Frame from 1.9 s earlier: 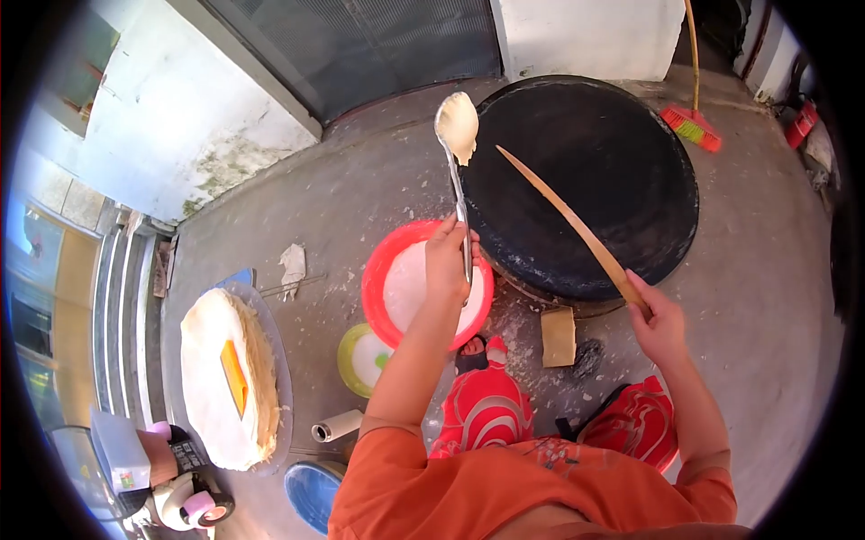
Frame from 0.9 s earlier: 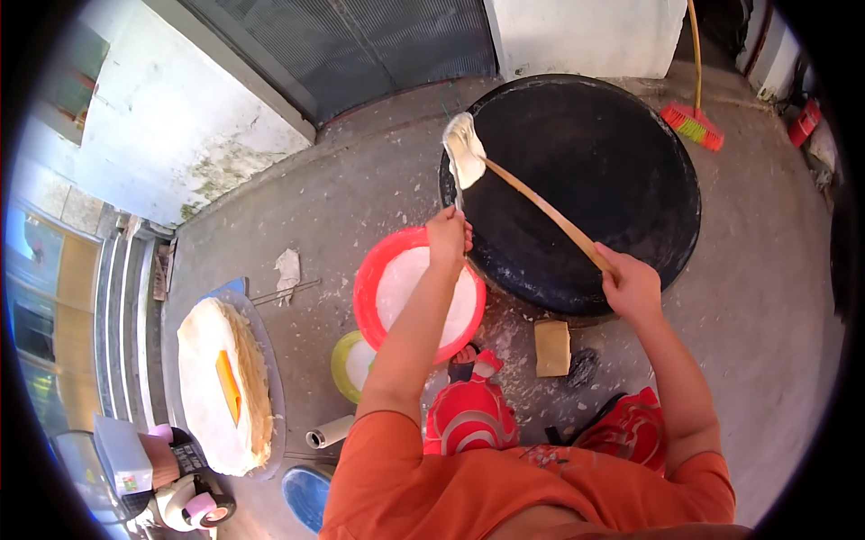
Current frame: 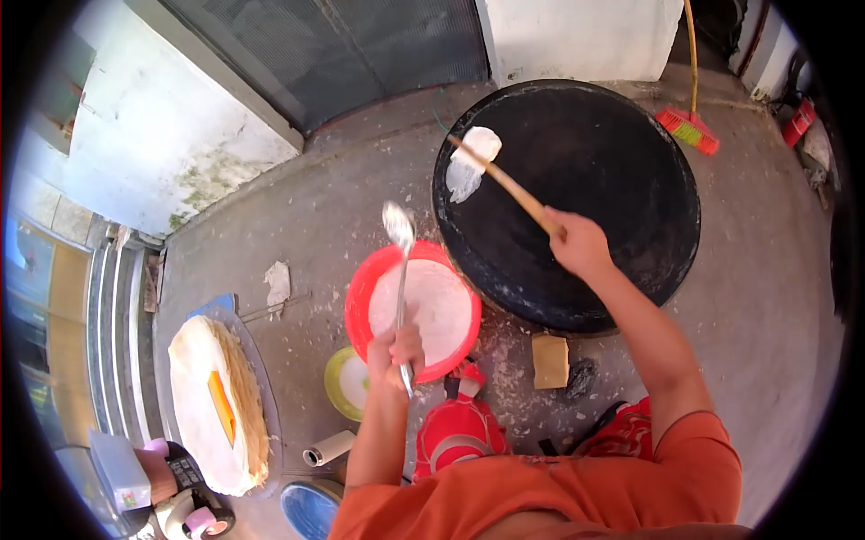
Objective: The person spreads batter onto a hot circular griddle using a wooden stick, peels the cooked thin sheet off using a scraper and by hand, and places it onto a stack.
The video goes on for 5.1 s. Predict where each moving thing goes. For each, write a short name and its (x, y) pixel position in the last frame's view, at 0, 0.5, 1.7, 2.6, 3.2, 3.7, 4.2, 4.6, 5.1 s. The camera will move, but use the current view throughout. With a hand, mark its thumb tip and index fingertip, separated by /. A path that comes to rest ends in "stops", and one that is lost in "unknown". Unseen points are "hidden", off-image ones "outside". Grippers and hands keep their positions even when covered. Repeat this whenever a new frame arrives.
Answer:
metal ladle: (403, 283) (408, 338) (409, 333) (410, 334) (409, 331) (405, 332) (396, 336) (378, 350) (409, 351)
wooden spreading stick: (511, 186) (517, 170) (529, 152) (601, 133) (605, 134) (637, 166) (663, 189) (668, 174) (655, 174)
left hand: (400, 325)/(413, 306) (407, 364)/(416, 350) (407, 359)/(417, 347) (407, 360)/(417, 348) (404, 359)/(415, 348) (401, 356)/(413, 347) (394, 360)/(405, 350) (377, 380)/(391, 366) (408, 386)/(424, 371)
right hand: (560, 237)/(550, 214) (575, 224)/(565, 199) (562, 201)/(560, 174) (615, 186)/(620, 164) (615, 179)/(623, 157) (639, 234)/(654, 202) (674, 251)/(679, 231) (683, 215)/(679, 195) (668, 206)/(660, 191)

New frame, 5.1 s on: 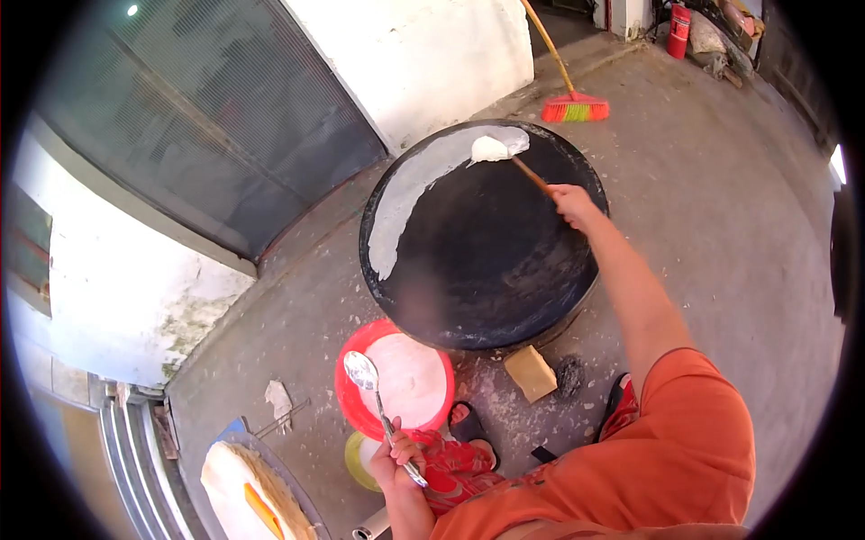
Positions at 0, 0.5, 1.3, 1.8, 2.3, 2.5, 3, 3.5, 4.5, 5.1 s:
metal ladle: (380, 408) (374, 415) (367, 420) (368, 422) (364, 429) (365, 437) (355, 448) (349, 449) (355, 454) (366, 451)
wooden spreading stick: (532, 175) (503, 203) (491, 208) (466, 256) (469, 272) (467, 299) (407, 323) (386, 332) (445, 357) (464, 339)
left hand: (390, 435)/(398, 419) (382, 442)/(391, 428) (378, 448)/(388, 434) (379, 448)/(388, 436) (375, 454)/(383, 441) (373, 460)/(382, 448) (365, 471)/(374, 459) (357, 473)/(368, 460) (363, 476)/(375, 463) (372, 474)/(381, 461)
right hand: (556, 195)/(544, 187) (533, 217)/(526, 212) (525, 230)/(517, 223) (505, 269)/(497, 263) (523, 283)/(513, 276) (512, 316)/(504, 308) (459, 373)/(454, 355) (409, 372)/(407, 342) (455, 415)/(462, 377) (490, 397)/(487, 363)

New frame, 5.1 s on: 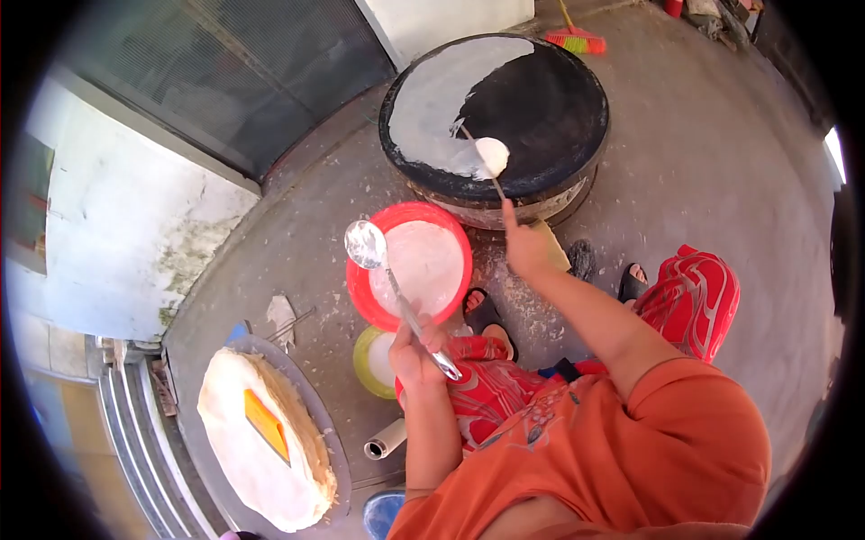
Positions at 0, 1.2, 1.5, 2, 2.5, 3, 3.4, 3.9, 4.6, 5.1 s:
metal ladle: (396, 290) (428, 265) (434, 257) (442, 242) (447, 219) (449, 206) (447, 197) (442, 207) (426, 237) (413, 250)
wooden spreading stick: (492, 178) (577, 150) (578, 168) (602, 131) (595, 85) (575, 61) (571, 52) (584, 69) (574, 100) (522, 97)
left hand: (402, 320)/(413, 303) (432, 294)/(446, 276) (438, 286)/(453, 269) (447, 268)/(458, 250) (457, 245)/(463, 231) (457, 231)/(463, 218) (455, 224)/(463, 211) (446, 234)/(457, 219) (435, 267)/(445, 250) (421, 280)/(432, 263)
right hand: (518, 240)/(514, 202) (613, 197)/(598, 175) (619, 205)/(604, 184) (646, 169)/(633, 147) (639, 110)/(624, 96) (603, 79)/(586, 68) (592, 63)/(576, 56) (596, 79)/(586, 73) (584, 106)/(577, 103) (566, 109)/(556, 107)

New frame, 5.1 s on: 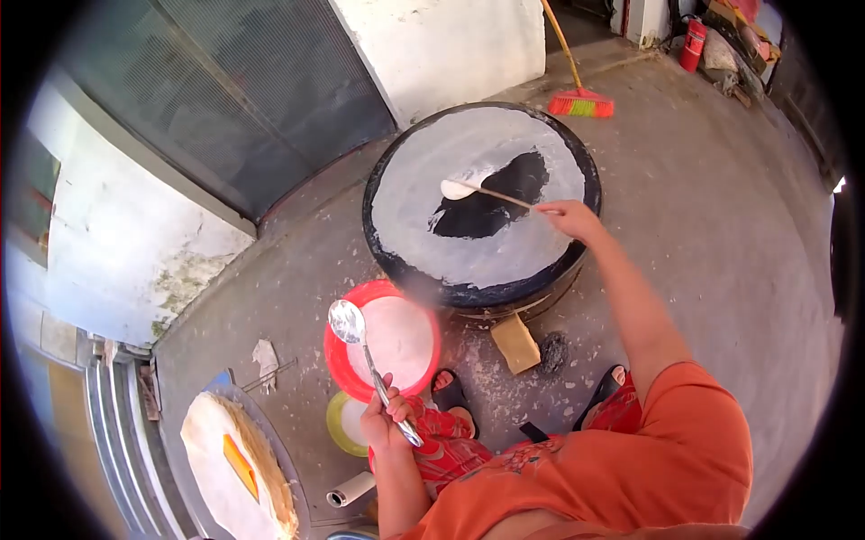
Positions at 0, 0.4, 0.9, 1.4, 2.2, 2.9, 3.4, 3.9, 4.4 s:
metal ladle: (369, 362) (372, 366) (372, 371) (372, 371) (377, 365) (390, 356) (392, 364) (392, 366) (416, 336)
wooden spreading stick: (504, 197) (487, 233) (489, 236) (517, 216) (573, 201) (581, 215) (543, 250) (535, 270) (520, 274)
left hand: (374, 390)/(385, 376) (376, 393)/(388, 378) (375, 399)/(388, 385) (378, 397)/(388, 383) (381, 392)/(393, 378) (392, 384)/(406, 369) (393, 393)/(406, 379) (392, 402)/(408, 389) (415, 354)/(427, 355)
right hand: (550, 213)/(539, 209) (530, 243)/(522, 240) (525, 271)/(515, 252) (552, 260)/(540, 239) (597, 248)/(593, 225) (602, 227)/(595, 217) (568, 267)/(558, 257) (560, 293)/(554, 278) (543, 304)/(538, 292)

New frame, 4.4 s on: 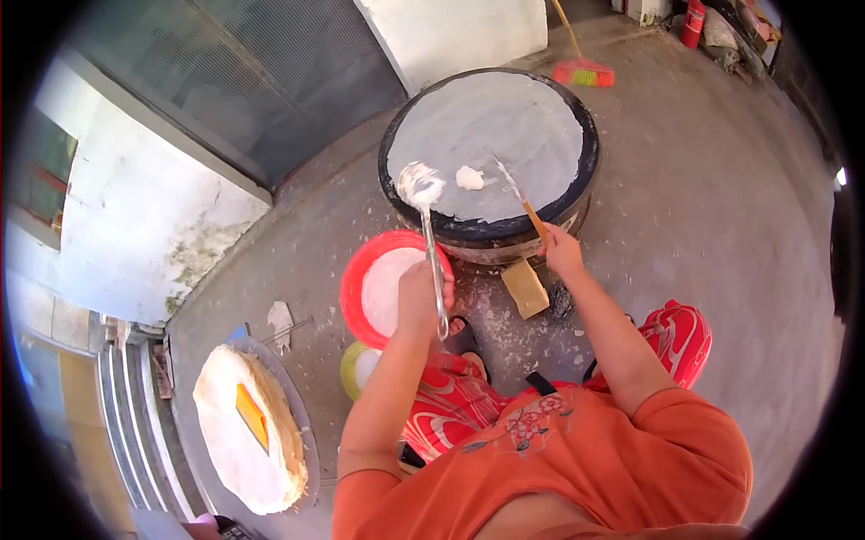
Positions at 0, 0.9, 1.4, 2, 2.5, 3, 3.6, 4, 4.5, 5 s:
metal ladle: (431, 247) (367, 228) (398, 339) (400, 326) stops
wooden spreading stick: (526, 205) (469, 258) (517, 262) (541, 208) (497, 196) (490, 194) (575, 203) (569, 199) (567, 223) (566, 222)
left hand: (430, 264)/(442, 266) (368, 250)/(383, 233) (380, 331)/(398, 333) (408, 231)/(412, 221) (438, 226)/(445, 220) (439, 228)/(447, 222) (443, 232)/(452, 226) (448, 234)/(457, 228) (447, 235)/(454, 230) (443, 240)/(452, 234)
right hand: (548, 232)/(543, 223) (496, 271)/(491, 262) (536, 304)/(526, 258) (569, 263)/(567, 236) (529, 227)/(524, 216) (522, 220)/(515, 213) (601, 243)/(595, 230) (591, 252)/(590, 232) (593, 266)/(589, 250) (589, 269)/(584, 256)

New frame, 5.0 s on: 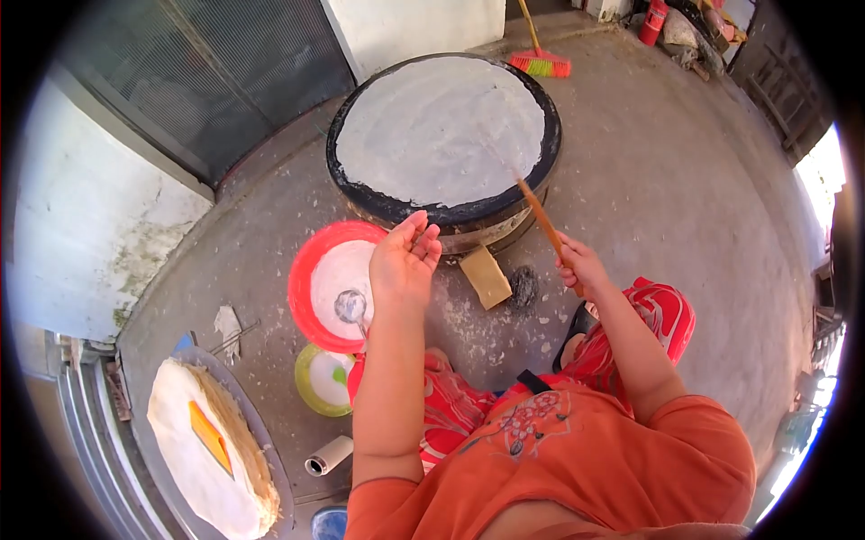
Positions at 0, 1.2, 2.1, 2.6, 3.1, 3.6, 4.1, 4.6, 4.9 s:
wooden spreading stick: (534, 204) (531, 131) (525, 130) (520, 153) (549, 152) (542, 164) (558, 163) (547, 163) (515, 164)
left hand: (409, 223)/(418, 216) (414, 217)/(424, 211) (406, 223)/(419, 214) (409, 225)/(421, 215) (407, 225)/(417, 215) (413, 225)/(424, 214) (398, 229)/(411, 218) (384, 227)/(395, 216) (248, 287)/(251, 266)
right hand: (561, 251)/(553, 239) (564, 163)/(554, 152) (553, 158)/(542, 147) (562, 181)/(550, 170) (578, 193)/(572, 180) (571, 200)/(561, 187) (585, 201)/(577, 189) (578, 203)/(571, 188) (556, 222)/(553, 196)

